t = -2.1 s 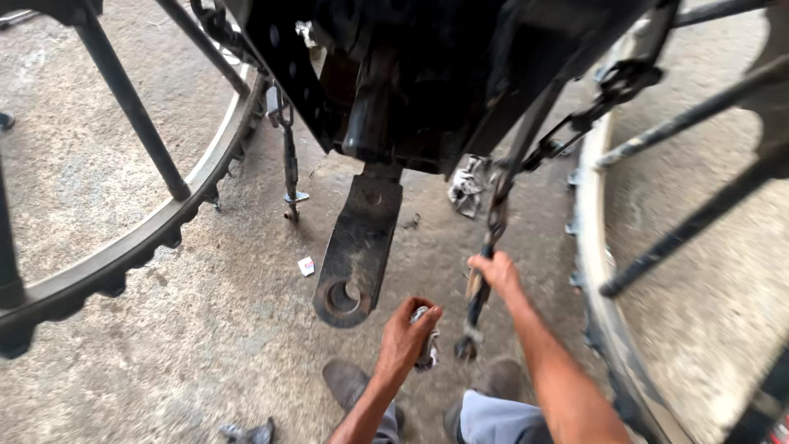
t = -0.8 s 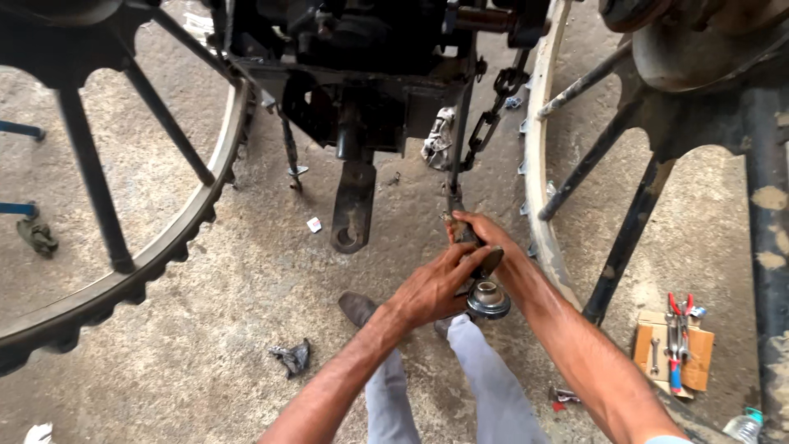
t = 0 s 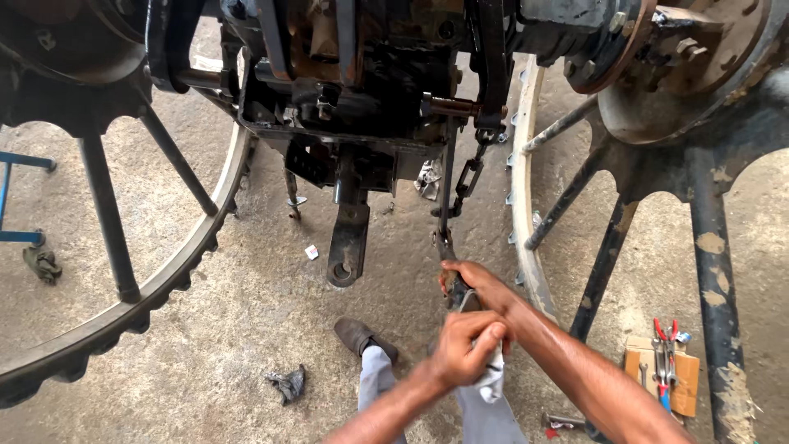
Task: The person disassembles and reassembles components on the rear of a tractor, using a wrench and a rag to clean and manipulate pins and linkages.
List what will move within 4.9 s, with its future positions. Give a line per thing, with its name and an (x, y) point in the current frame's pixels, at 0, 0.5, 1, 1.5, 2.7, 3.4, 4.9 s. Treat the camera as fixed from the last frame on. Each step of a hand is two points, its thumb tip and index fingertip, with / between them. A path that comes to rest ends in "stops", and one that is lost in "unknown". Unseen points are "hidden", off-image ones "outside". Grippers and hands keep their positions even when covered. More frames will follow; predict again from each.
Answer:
white cloth rag: (491, 374) (483, 343) (466, 287) (364, 191) (371, 199) (354, 235) (371, 221)
adjustable lift rod with ball end: (464, 300) (454, 283) (437, 262) (421, 243) (426, 244) (433, 241) (425, 222)
steel hitch pin with black head: (454, 107) (454, 107) (454, 107) (454, 107) (398, 142) (380, 177) (397, 163)
long bent steel link arm: (446, 197) (444, 199) (429, 206) (414, 293) (410, 292) (411, 286) (409, 275)
left hand: (501, 329)/(507, 338) (468, 296)/(487, 307) (446, 229)/(467, 252) (387, 143)/(384, 120) (392, 157)/(393, 171) (385, 194)/(378, 212) (398, 179)/(387, 189)
right hand: (445, 265)/(445, 279) (439, 256)/(437, 274) (453, 272)/(440, 268) (396, 240)/(405, 232) (395, 239)/(404, 239) (396, 234)/(406, 235) (391, 227)/(401, 229)

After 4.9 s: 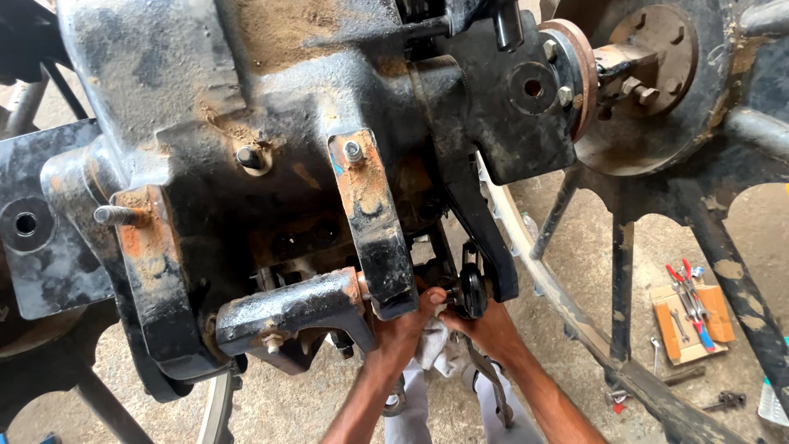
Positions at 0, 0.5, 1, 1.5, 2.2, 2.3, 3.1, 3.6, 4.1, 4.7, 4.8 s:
white cloth rag: (436, 347) (449, 330) (469, 341) (438, 348) (459, 297) (469, 292) (453, 296) (466, 285) (452, 334) outside outside
adjustable lift rod with ball end: (470, 300) (474, 290) (475, 284) (464, 282) (466, 277) (473, 275) (455, 259) (463, 260) (457, 243) stops
steel hitch pin with black head: (449, 296) (441, 293) (442, 285) (440, 276) (464, 260) (500, 255) (484, 229) (496, 234) (468, 232) hidden hidden
long bent steel link arm: (483, 368) (486, 370) (494, 383) (479, 365) (471, 338) (477, 339) (470, 327) (466, 323) (473, 317) (461, 306) (461, 306)
left hand: (444, 295)/(432, 301) (457, 302)/(435, 289) (466, 285)/(431, 242) (425, 292)/(422, 266) (453, 237)/(444, 210) (465, 240)/(455, 209) (436, 197)/(438, 230) (457, 214)/(459, 204) (415, 260)/(436, 258) outside/(521, 443) outside
right hand: (441, 321)/(449, 314) (455, 309)/(455, 300) (452, 300)/(451, 297) (438, 308)/(447, 301) (489, 344)/(479, 362) (489, 339)/(478, 366) (487, 334)/(481, 355) (483, 330)/(477, 356) (480, 327)/(482, 327) (522, 416)/(479, 397) outside/(484, 440)

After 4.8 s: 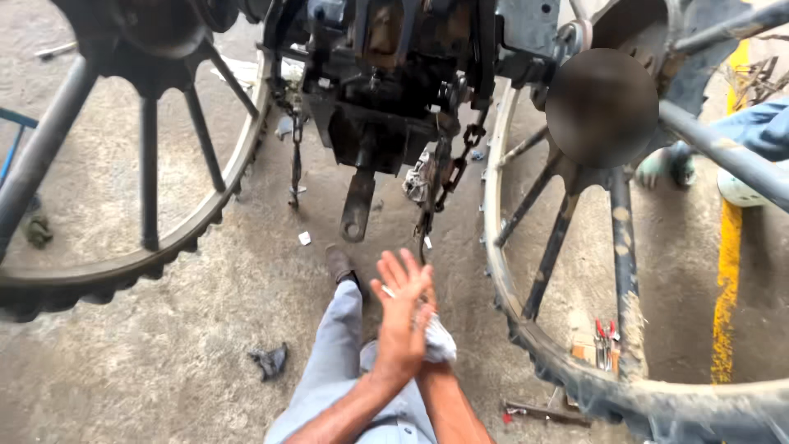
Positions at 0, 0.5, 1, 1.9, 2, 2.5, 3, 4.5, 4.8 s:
white cloth rag: (435, 338) (344, 309) (209, 256) (265, 247) (274, 250) (268, 259) (277, 283) hidden hidden
black lift rod with ball end: (296, 166) (296, 166) (296, 166) (296, 166) (296, 166) (312, 162) (301, 250) (258, 205) (270, 141)
long bent steel link arm: (286, 123) (286, 123) (286, 123) (286, 123) (286, 123) (286, 123) (285, 140) (189, 64) (209, 8)
left hand: (427, 321)/(422, 287) (339, 316)/(350, 289) (214, 213)/(231, 207) (260, 223)/(266, 229) (266, 228)/(273, 235) (263, 243)/(267, 247) (280, 269)/(280, 265) (257, 193)/(269, 170) (284, 166)/(290, 139)
right hand: (434, 292)/(401, 268) (361, 251)/(350, 232) (205, 268)/(213, 240) (310, 186)/(319, 182) (313, 177)/(328, 170) (323, 163)/(328, 165) (314, 233)/(321, 240) (282, 204)/(280, 215) (322, 178)/(318, 181)

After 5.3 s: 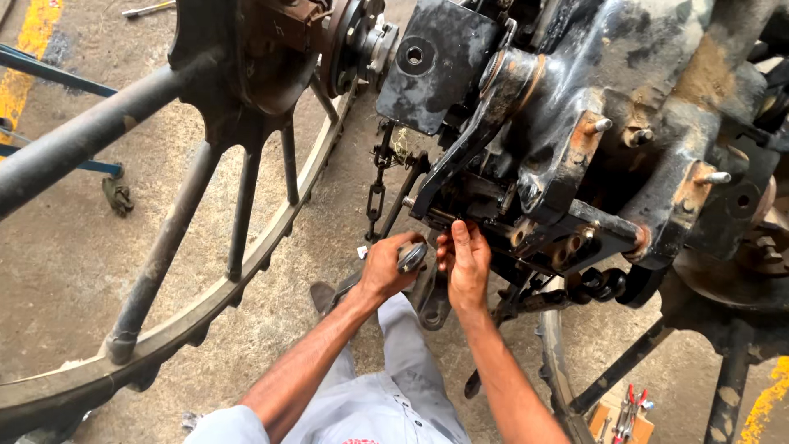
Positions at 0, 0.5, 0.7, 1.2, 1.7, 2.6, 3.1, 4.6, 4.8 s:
steel hitch pin with black head: (441, 218) (446, 224) (448, 227) (453, 224) (453, 222) (455, 229) (459, 224) hidden hidden
long bent steel link arm: (394, 212) (443, 228) (445, 230) (467, 192) (450, 181) (448, 160) (458, 148) outside (477, 372)
left hand: (417, 263)/(421, 241) (419, 259)/(420, 233) (421, 255)/(419, 230) (423, 260)/(421, 237) (421, 255)/(422, 233) (420, 254)/(422, 234) (424, 256)/(422, 236) (430, 284)/(437, 277) (395, 296)/(402, 290)
right hand: (460, 224)/(453, 231) (463, 222)/(454, 226) (474, 224)/(466, 236) (477, 227)/(470, 235) (477, 229)/(470, 232) (478, 232)/(471, 243) (477, 235)/(470, 238) (412, 296)/(419, 292) (373, 301)/(378, 300)

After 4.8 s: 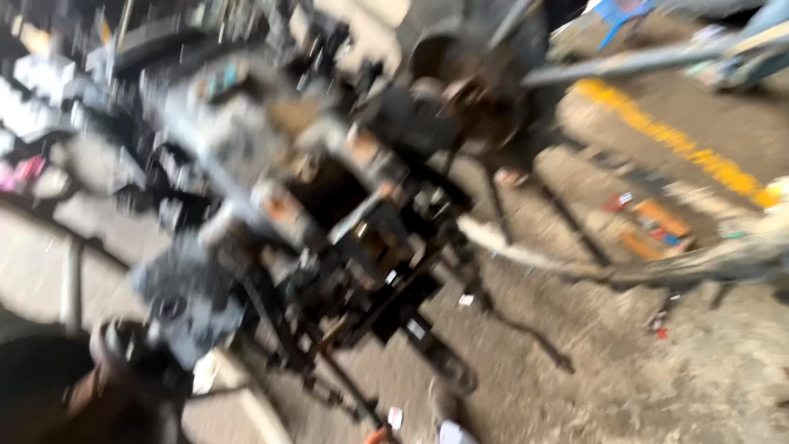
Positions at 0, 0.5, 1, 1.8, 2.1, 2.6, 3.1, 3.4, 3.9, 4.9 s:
white cloth rag: hidden hidden hidden (401, 399) (389, 391) (392, 402) (392, 401) (391, 400) (390, 399) (392, 383)
black lift rod with ball end: hidden outside (379, 386) (387, 351) (366, 346) (376, 346) (387, 348) (390, 353) (372, 357) (372, 343)
long bent steel link arm: (348, 385) (350, 363) (411, 436) (395, 410) (399, 420) (405, 419) (376, 366) (371, 374) (344, 377) (341, 366)
left hand: (398, 394)/(396, 383) (406, 414)/(401, 397) (411, 377)/(400, 377) (411, 356)/(396, 334) (387, 341)/(382, 337) (400, 349)/(394, 338) (407, 365)/(389, 346) (406, 369)/(392, 354) (388, 365)/(377, 352) (383, 351)/(377, 335)
right hand: (409, 416)/(413, 409) outside outside outside outside outside outside (405, 366)/(407, 368) (387, 272)/(389, 278) (392, 265)/(391, 273)

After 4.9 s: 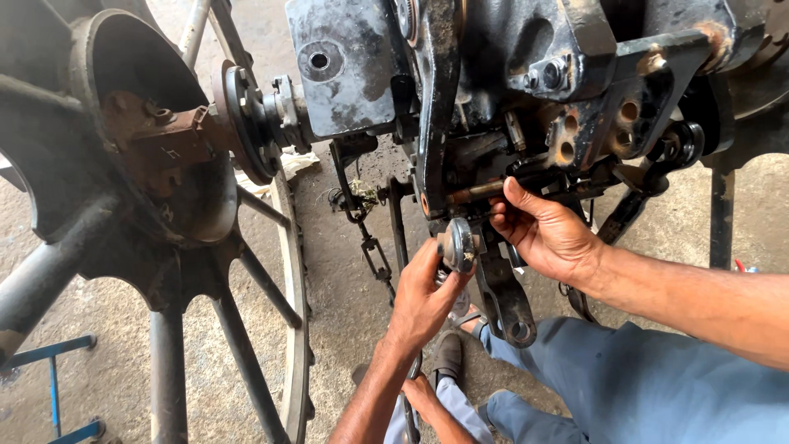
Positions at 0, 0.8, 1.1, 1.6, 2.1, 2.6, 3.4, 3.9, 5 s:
black lift rod with ball end: (456, 252) (462, 255) (453, 260) (442, 264) (448, 274) (453, 288) (483, 307) (474, 227) (487, 199)
long bent steel link arm: (402, 259) (398, 263) (396, 259) (396, 256) (399, 264) (397, 266) (390, 289) (389, 272) (394, 260)
left hand: (466, 265)/(464, 247) (468, 270)/(452, 259) (462, 269)/(453, 261) (460, 272)/(450, 261) (461, 278)/(454, 269) (461, 294)/(451, 288) (478, 320)/(468, 304) (478, 238)/(470, 230) (491, 224)/(485, 204)
right hand: (516, 183)/(507, 192) (513, 182)/(502, 192) (520, 186)/(505, 196) (530, 215)/(507, 210) (539, 211)/(505, 187) (541, 189)/(519, 179) (565, 158)/(559, 157) (607, 174)/(603, 167) (578, 199)/(581, 195)

